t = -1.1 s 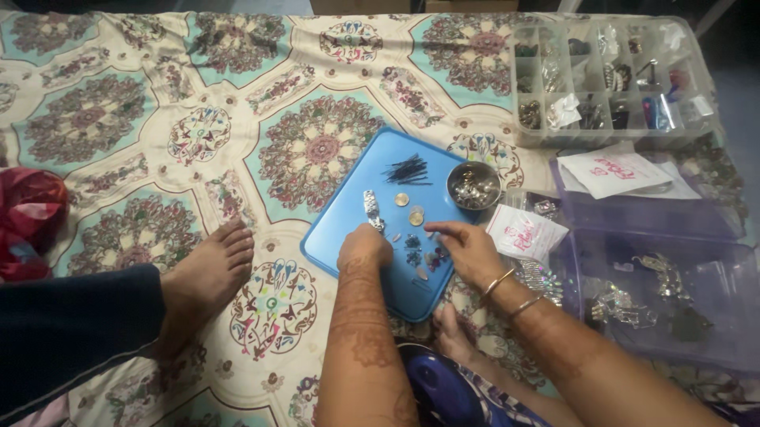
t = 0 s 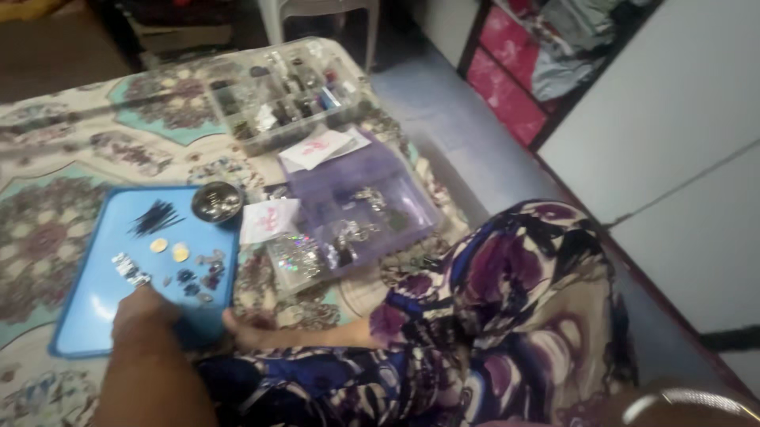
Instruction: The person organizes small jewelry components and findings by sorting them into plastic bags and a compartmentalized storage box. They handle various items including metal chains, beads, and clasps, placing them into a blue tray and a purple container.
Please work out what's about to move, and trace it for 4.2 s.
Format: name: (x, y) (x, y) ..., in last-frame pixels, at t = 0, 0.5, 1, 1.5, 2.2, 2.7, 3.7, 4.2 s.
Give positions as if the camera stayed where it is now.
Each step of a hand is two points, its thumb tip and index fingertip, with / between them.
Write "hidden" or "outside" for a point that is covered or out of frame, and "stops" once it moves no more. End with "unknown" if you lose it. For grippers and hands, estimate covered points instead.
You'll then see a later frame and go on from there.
white pouch with pink logo: (316, 148) (316, 148) (316, 148) (316, 148) (328, 154) (354, 231) (363, 273) (375, 233)
left hand: (183, 308)/(163, 298) (184, 313)/(164, 311) (145, 253)/(126, 262) (124, 229)/(117, 233) (327, 167)/(331, 167) (342, 234)/(340, 228) unknown
right hand: (637, 310)/(633, 296) (530, 238)/(533, 223) (383, 204)/(380, 198) (382, 188)/(379, 183) (389, 182)/(386, 178) (372, 221)/(372, 234) (377, 287)/(372, 294) (381, 239)/(372, 247)

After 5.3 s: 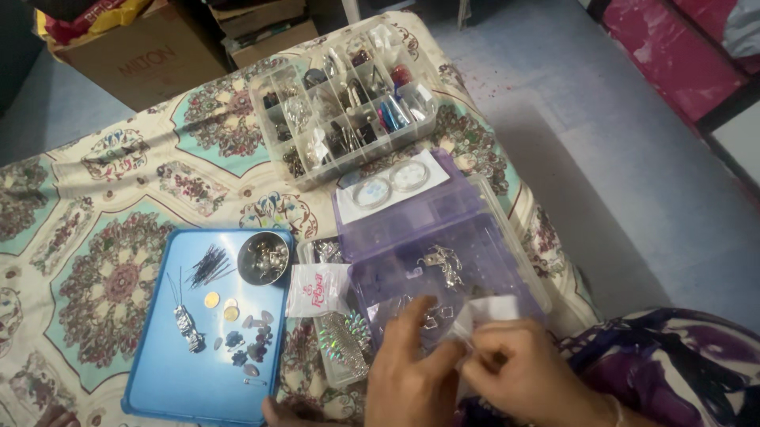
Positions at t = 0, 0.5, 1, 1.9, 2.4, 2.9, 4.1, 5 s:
white pouch with pink logo: (481, 323) (474, 379) (458, 351) (520, 261) (504, 276) (518, 276) (512, 261) (523, 257)
small clear bag of silver findings: (410, 313) (410, 313) (410, 313) (430, 296) (448, 281) (458, 285) hidden hidden
left hand: (447, 364)/(451, 343) (306, 405)/(307, 380) (370, 387)/(370, 371) (421, 269)/(426, 256) (447, 251)/(434, 226) (472, 266)/(462, 246) (448, 315)/(444, 299) (421, 285)/(414, 285)
right hand: (467, 360)/(498, 368) (471, 421)/(445, 328) (456, 374)/(418, 318) (482, 294)/(497, 218) (466, 314)/(478, 228) (468, 316)/(486, 225) (478, 292)/(495, 220) (484, 291)/(501, 219)

